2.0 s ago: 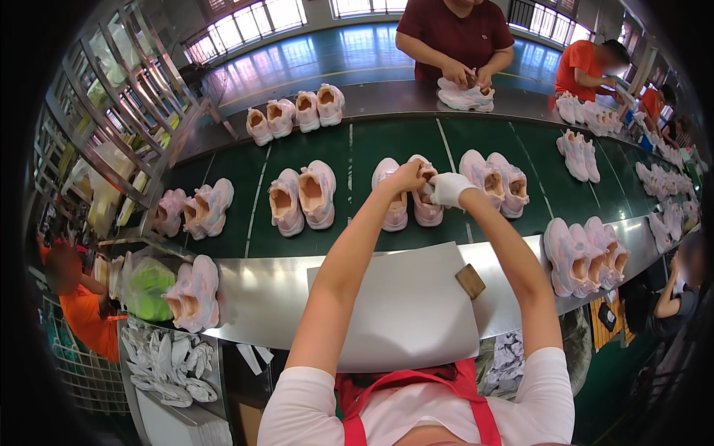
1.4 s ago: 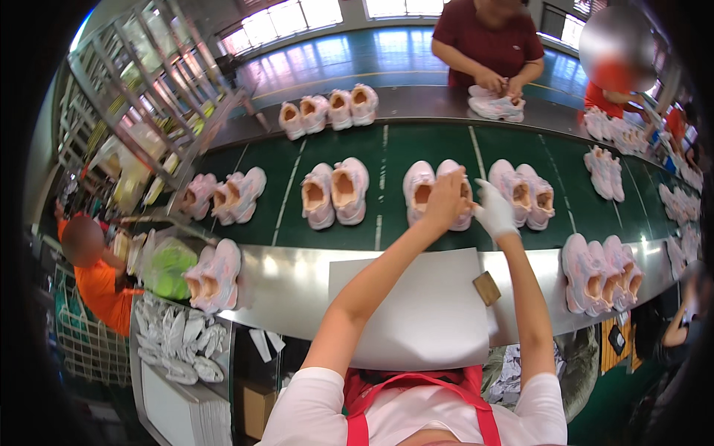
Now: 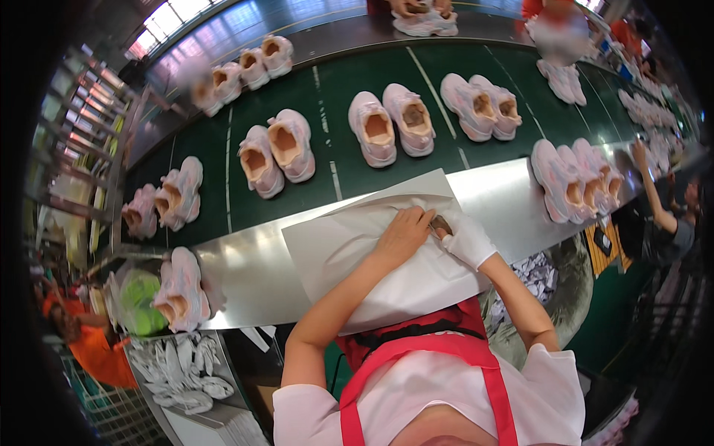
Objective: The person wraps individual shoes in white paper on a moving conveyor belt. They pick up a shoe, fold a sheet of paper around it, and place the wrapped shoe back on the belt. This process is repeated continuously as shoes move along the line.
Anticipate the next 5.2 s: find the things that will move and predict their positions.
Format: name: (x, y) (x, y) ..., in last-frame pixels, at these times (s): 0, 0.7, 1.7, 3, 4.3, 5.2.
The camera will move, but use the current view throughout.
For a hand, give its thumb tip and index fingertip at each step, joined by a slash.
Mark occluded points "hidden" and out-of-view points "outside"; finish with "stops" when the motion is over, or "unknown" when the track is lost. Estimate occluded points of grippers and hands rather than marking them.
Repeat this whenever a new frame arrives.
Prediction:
small brown block: (441, 226) (442, 220) (442, 220) (442, 220) (442, 220) (387, 244)
white paper sheet: (385, 256) (400, 282) (382, 271) (384, 158) hidden hidden
white paper sheet: hidden hidden (366, 263) (366, 263) (366, 263) (339, 264)
left hand: (427, 232)/(431, 217) (392, 242)/(369, 200) (383, 245)/(391, 230) (356, 120)/(357, 113) (379, 109)/(380, 100) (380, 241)/(381, 234)
right hand: (442, 230)/(444, 223) (391, 285)/(414, 212) (385, 309)/(382, 301) (397, 190)/(405, 171) (384, 111)/(386, 105) (390, 250)/(392, 243)

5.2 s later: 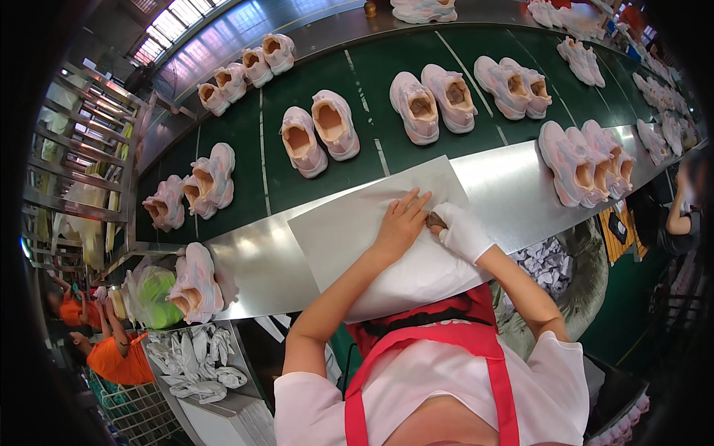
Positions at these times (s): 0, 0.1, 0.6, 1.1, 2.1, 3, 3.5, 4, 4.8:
small brown block: (434, 221) (441, 218) (452, 203) (454, 214) stops
white paper sheet: (385, 243) (388, 249) (386, 253) (388, 278) (380, 255) (332, 203) (343, 143) hidden hidden
pink sneaker: (336, 125) (336, 125) (336, 125) (336, 125) (336, 125) (336, 125) (333, 120) (359, 118) (341, 121)
left hand: (424, 219)/(426, 212) (421, 221)/(421, 218) (415, 219)/(417, 216) (364, 242)/(359, 191) (380, 196)/(396, 183) (315, 174)/(335, 169) (309, 110)/(324, 108) (352, 95)/(350, 95) (333, 131)/(318, 115)
right hand: (435, 227)/(437, 220) (441, 221)/(442, 216) (451, 208)/(456, 196) (395, 288)/(396, 209) (392, 279)/(372, 274) (351, 233)/(350, 189) (366, 166)/(375, 148) (346, 122)/(355, 114) (352, 112)/(350, 97)

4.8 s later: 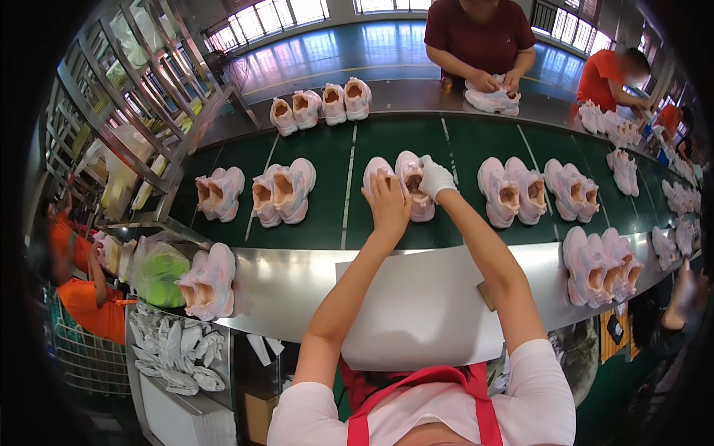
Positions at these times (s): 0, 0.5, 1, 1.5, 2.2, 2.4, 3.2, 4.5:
small brown block: (486, 294) (481, 287) (450, 301) (460, 296) (479, 291) stops
white paper sheet: (418, 310) (418, 310) (420, 301) (419, 309) (443, 352) (440, 354) (407, 329) (372, 235)
pink sneaker: (379, 184) (392, 198) (392, 198) (392, 198) (392, 198) (392, 198) (392, 198) (386, 190)
left hand: (406, 193)/(399, 174) (444, 304)/(453, 278) (437, 299)/(449, 280) (439, 297)/(439, 289) (396, 308)/(411, 252) (416, 296)/(397, 229) (441, 291)/(447, 278) (393, 182)/(401, 187)
right hand: (422, 181)/(424, 167) (481, 298)/(496, 276) (450, 304)/(452, 299) (459, 298)/(462, 290) (405, 345)/(425, 271) (416, 327)/(420, 279) (414, 357)/(406, 343) (420, 255)/(429, 234)

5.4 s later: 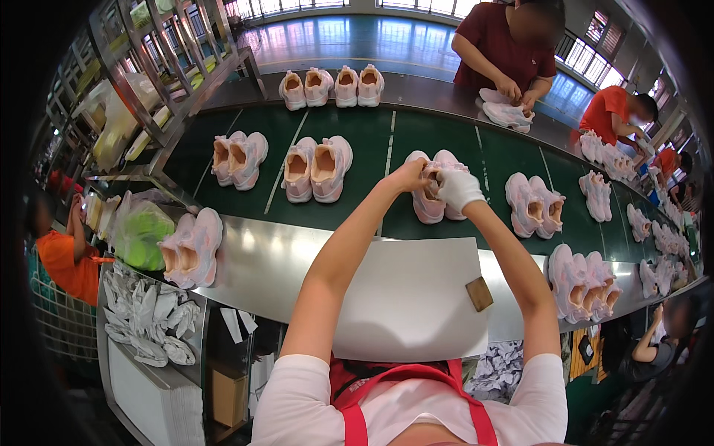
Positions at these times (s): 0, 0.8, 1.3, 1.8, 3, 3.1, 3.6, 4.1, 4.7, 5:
small brown block: (479, 293) (473, 290) (463, 291) (456, 293) hidden hidden (462, 289) stops
white paper sheet: (411, 299) (411, 299) (438, 289) (437, 292) (519, 302) (511, 286) (443, 312) (430, 269) (315, 261) (331, 229)
pink sneaker: (424, 187) (452, 186) stops
left hand: (432, 174)/(427, 167) (449, 263)/(455, 250) (441, 294)/(446, 289) (439, 294)/(442, 290) (451, 316)/(440, 242) (442, 319)/(440, 262) (416, 246)/(442, 260) (432, 281)/(424, 247) (405, 233)/(402, 243) (382, 188)/(386, 195)
right hand: (437, 191)/(441, 178) (477, 280)/(493, 263) (461, 296)/(465, 290) (459, 293)/(464, 293) (446, 286)/(456, 258) (446, 287)/(457, 261) (410, 342)/(391, 332) (412, 301)/(428, 253) (383, 284)/(393, 253) (400, 258)/(413, 231)

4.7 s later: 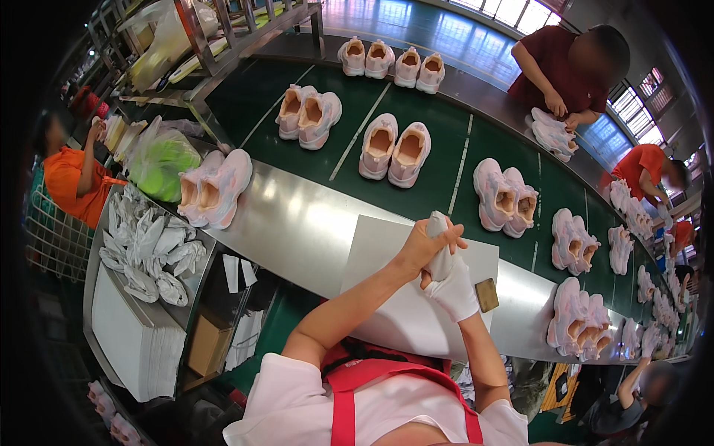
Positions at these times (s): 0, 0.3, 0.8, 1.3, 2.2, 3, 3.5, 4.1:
small brown block: (486, 294) (486, 294) (486, 294) (486, 294) (486, 294) (468, 289) (476, 283) (474, 293)
white paper sheet: (440, 245) (447, 222) (440, 184) hidden hidden hidden hidden hidden
white paper sheet: (407, 295) (407, 295) (407, 295) (407, 295) (407, 295) (410, 285) (409, 285) (433, 300)
pink sneaker: (409, 155) (409, 155) (415, 170) (425, 174) (423, 165) (451, 175) stops
left hand: (460, 230)/(452, 238) (442, 180)/(442, 187) (419, 146)/(417, 131) (437, 155)/(431, 160) (419, 148)/(422, 131) (439, 284)/(446, 280) (442, 281)/(445, 277) (443, 254)/(442, 214)
right hand: (421, 273)/(436, 245) (443, 252)/(460, 229) (442, 202)/(458, 192) (423, 184)/(431, 179) (480, 254)/(495, 240) (468, 292)/(472, 285) (470, 289)/(477, 282) (417, 298)/(459, 250)

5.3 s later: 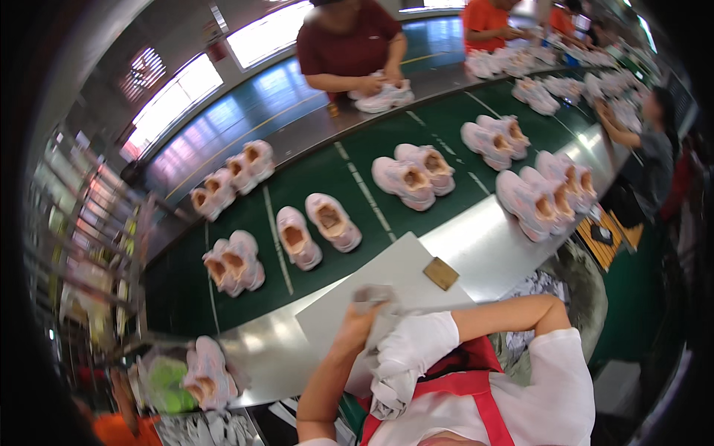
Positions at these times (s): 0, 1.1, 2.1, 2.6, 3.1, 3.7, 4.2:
small brown block: (441, 273) (441, 273) (441, 273) (441, 273) (440, 274) (438, 276) (425, 287)
white paper sheet: (388, 351) (376, 292) (318, 242) hidden hidden hidden hidden
white paper sheet: (385, 279) (385, 279) (385, 279) (385, 279) (385, 279) (385, 279) (383, 320)
pink sneaker: (298, 237) (298, 237) (316, 234) (327, 234) (326, 235) (322, 229) (322, 229)
left hand: (386, 306)/(388, 300) (374, 286)/(359, 281) (304, 220)/(300, 215) (316, 213)/(315, 218) (316, 222)/(311, 213) (366, 259)/(358, 247) (412, 292)/(412, 285)
right hand: (407, 374)/(394, 367) (386, 325)/(391, 274) (336, 246)/(343, 235) (332, 233)/(329, 231) (323, 221)/(322, 214) (446, 284)/(447, 253) (427, 290)/(424, 282)

